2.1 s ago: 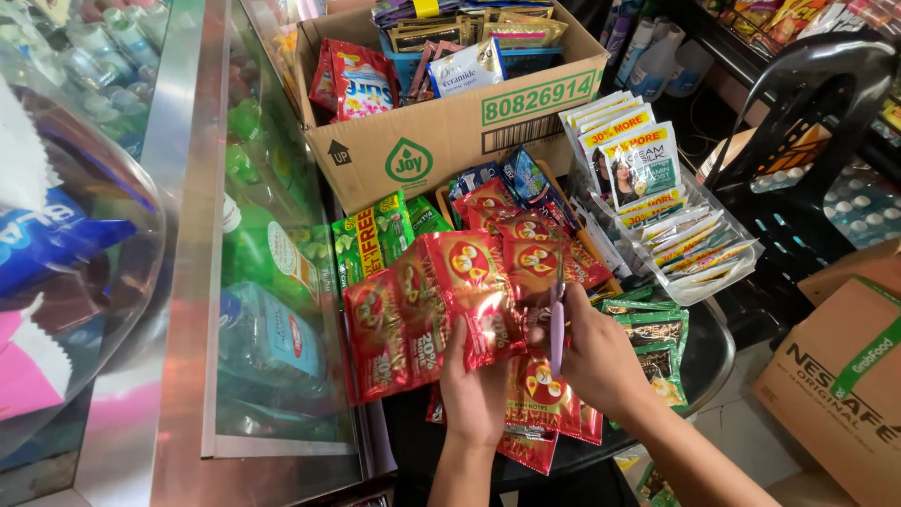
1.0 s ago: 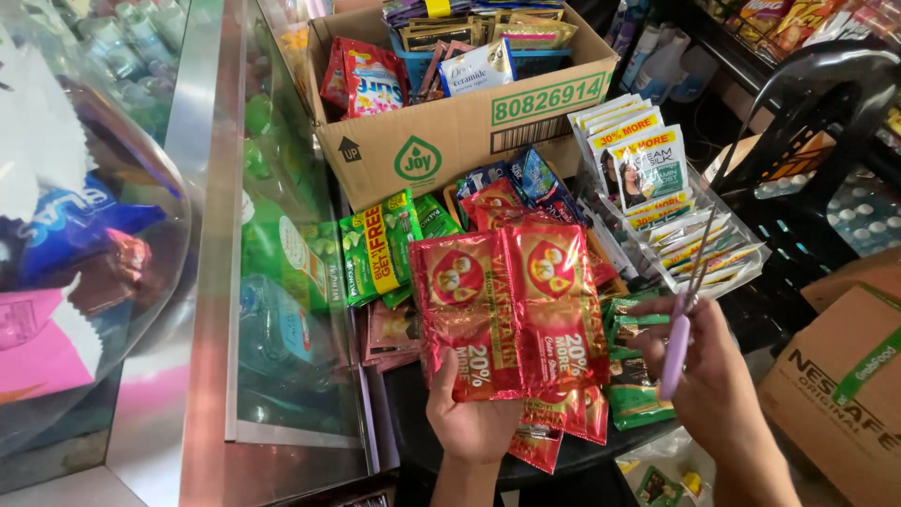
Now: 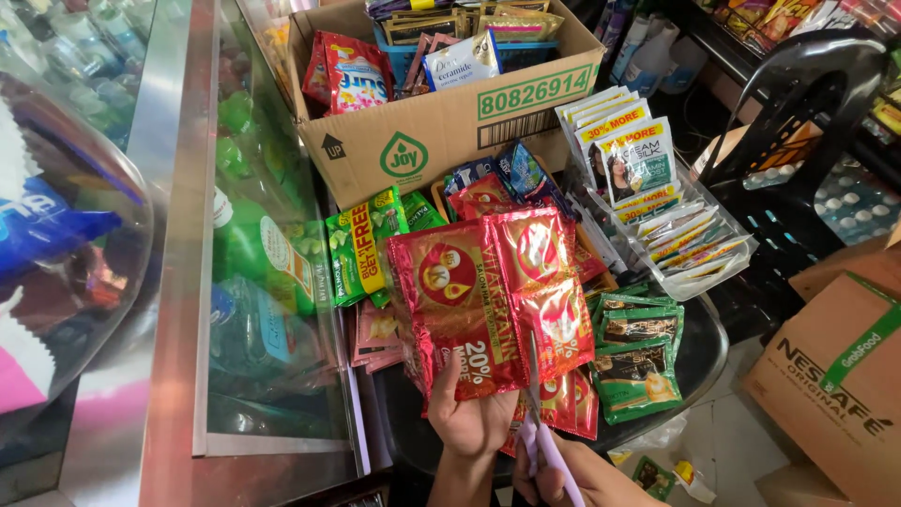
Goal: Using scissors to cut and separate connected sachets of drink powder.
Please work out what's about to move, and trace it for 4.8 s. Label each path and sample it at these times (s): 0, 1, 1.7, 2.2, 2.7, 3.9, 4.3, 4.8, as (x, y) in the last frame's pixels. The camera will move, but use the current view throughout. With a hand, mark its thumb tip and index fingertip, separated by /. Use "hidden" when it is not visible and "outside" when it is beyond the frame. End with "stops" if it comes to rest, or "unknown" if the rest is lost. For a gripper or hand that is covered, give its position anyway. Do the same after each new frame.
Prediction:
purple-handled scissors: (536, 420) (539, 412) (533, 401) (537, 389) (542, 380) (550, 408) (544, 352) (529, 319)
strip of red sachets: (489, 300) (491, 301) (487, 292) (503, 302) (511, 308) (464, 328) (469, 327) (471, 323)
left hand: (451, 353)/(479, 309) (451, 348)/(480, 307) (451, 345)/(479, 302) (468, 351)/(501, 315) (471, 355)/(505, 325) (453, 357)/(476, 324) (456, 359)/(483, 327) (471, 364)/(497, 332)
right hand: (542, 473)/(518, 453) (544, 467)/(525, 459) (535, 464)/(546, 473) (531, 442)/(537, 450) (532, 420)/(532, 428) (599, 407)/(551, 485) (576, 359)/(553, 443) (538, 324)/(530, 379)

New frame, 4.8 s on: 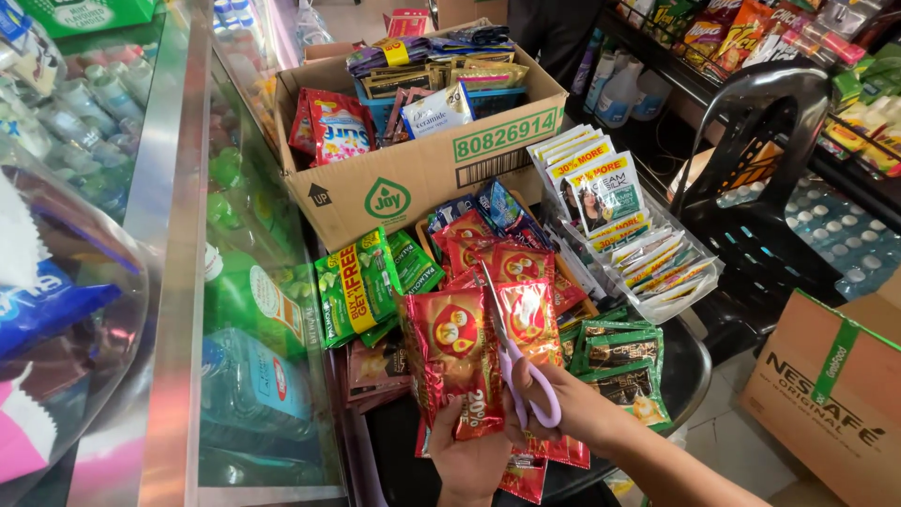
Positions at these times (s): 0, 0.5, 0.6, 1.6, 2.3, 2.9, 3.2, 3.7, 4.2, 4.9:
purple-handled scissors: (508, 352) (547, 333) (557, 337) (599, 323) (550, 395) (518, 441) (520, 412) (516, 409) (517, 389) (521, 372)
strip of red sachets: (453, 359) (444, 360) (449, 361) (513, 354) (457, 297) (457, 302) (474, 305) (468, 301) (475, 299) (483, 303)
left hand: (455, 401)/(479, 366) (445, 395)/(462, 357) (446, 394)/(465, 358) (512, 407)/(533, 376) (424, 331)/(453, 295) (433, 337)/(457, 303) (454, 341)/(487, 320) (447, 336)/(471, 301) (451, 341)/(491, 318) (465, 355)/(500, 340)
right hand: (517, 357)/(514, 413) (513, 369)/(528, 362) (516, 375)/(538, 346) (533, 377)/(548, 342) unknown

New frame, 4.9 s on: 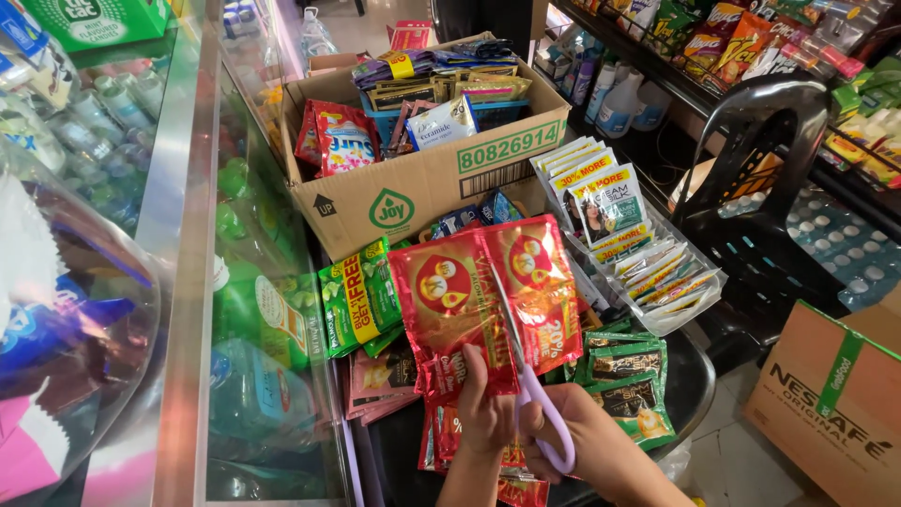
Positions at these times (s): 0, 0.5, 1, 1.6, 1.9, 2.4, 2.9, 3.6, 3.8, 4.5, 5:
purple-handled scissors: (524, 369) (521, 341) (517, 308) (538, 290) (572, 296) (587, 229) (515, 262) (530, 245) (553, 250) (591, 378) (600, 428)
strip of red sachets: (486, 304) (492, 307) (484, 309) (455, 329) (481, 356) (513, 358) (496, 312) (510, 308) (518, 316) stops
pile of red sachets: (493, 451) (493, 451) (493, 451) (493, 451) (493, 451) (493, 451) (493, 451) (493, 451) (493, 451) (493, 451) (529, 471)
left hand: (468, 354)/(503, 340) (472, 351)/(514, 333) (472, 345)/(533, 340) (469, 330)/(482, 315) (478, 350)/(458, 322) (464, 319)/(430, 291) (479, 318)/(440, 316) (438, 352)/(408, 319) (469, 292)/(455, 276) (454, 432)/(435, 406) outside/(498, 409)
right hand: (522, 402)/(526, 439) (521, 367)/(525, 416) (509, 339)/(521, 377) (509, 326)/(517, 332) (527, 320)/(543, 326) (546, 266)/(572, 245) (527, 290)/(558, 276) (533, 287)/(560, 267) (543, 280)/(563, 273) (565, 410)/(570, 368) (573, 438)/(582, 423)

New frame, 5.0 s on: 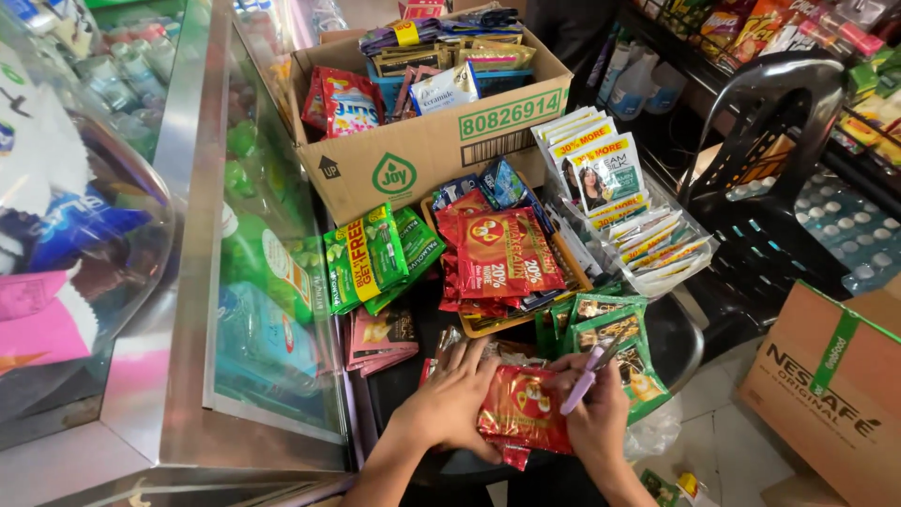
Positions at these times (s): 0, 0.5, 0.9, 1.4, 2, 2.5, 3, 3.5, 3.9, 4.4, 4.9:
purple-handled scissors: (588, 375) (586, 342) (624, 345) (596, 348) (515, 402) (505, 391) stops
pile of red sachets: (518, 408) (501, 416) (481, 431) (464, 244) (486, 238) (489, 241) (493, 231) (522, 202) (502, 230) (503, 232) (497, 216)
left hand: (496, 463)/(493, 353) (486, 467)/(480, 369) (451, 447)/(466, 394) (487, 293)/(414, 250) (469, 220)/(449, 254) (476, 236)/(444, 252) (461, 238)/(465, 250) (490, 248)/(455, 232) (464, 237)/(462, 229) (472, 243)/(467, 231) (480, 248)/(469, 230)
right hand: (561, 380)/(571, 367) (558, 356)/(552, 354) (596, 353)/(580, 350) (565, 356)/(556, 356) (551, 434)/(553, 377) (514, 223)/(538, 247) (503, 224)/(529, 212) (536, 174)/(543, 178) (500, 214)/(532, 200) (504, 233)/(531, 215) (496, 207)/(523, 202)

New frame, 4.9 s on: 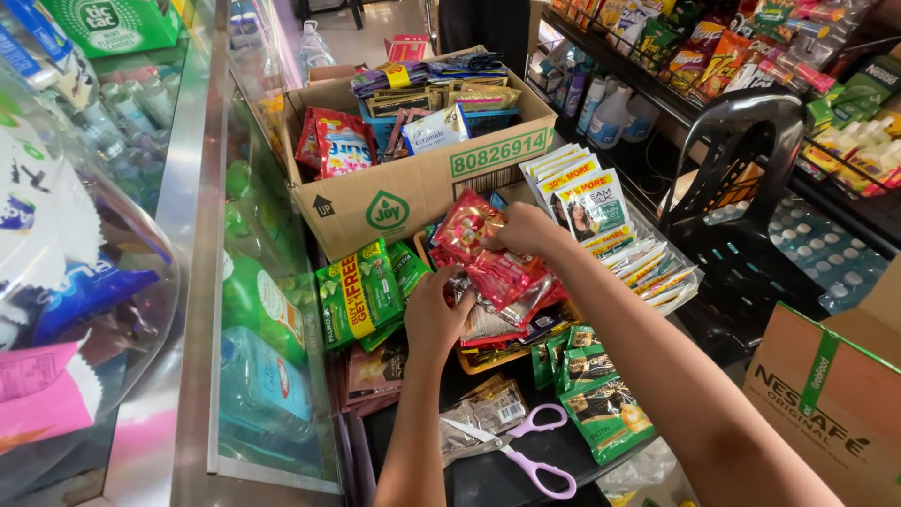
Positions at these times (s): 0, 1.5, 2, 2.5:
pile of red sachets: (486, 251) (513, 262) (491, 247) (491, 236)
left hand: (472, 290)/(460, 271) (458, 295)/(444, 302) (445, 278)/(454, 258) (453, 287)/(442, 263)
right hand: (485, 245)/(512, 238) (505, 248)/(525, 245) (495, 235)/(491, 239) (515, 224)/(507, 212)

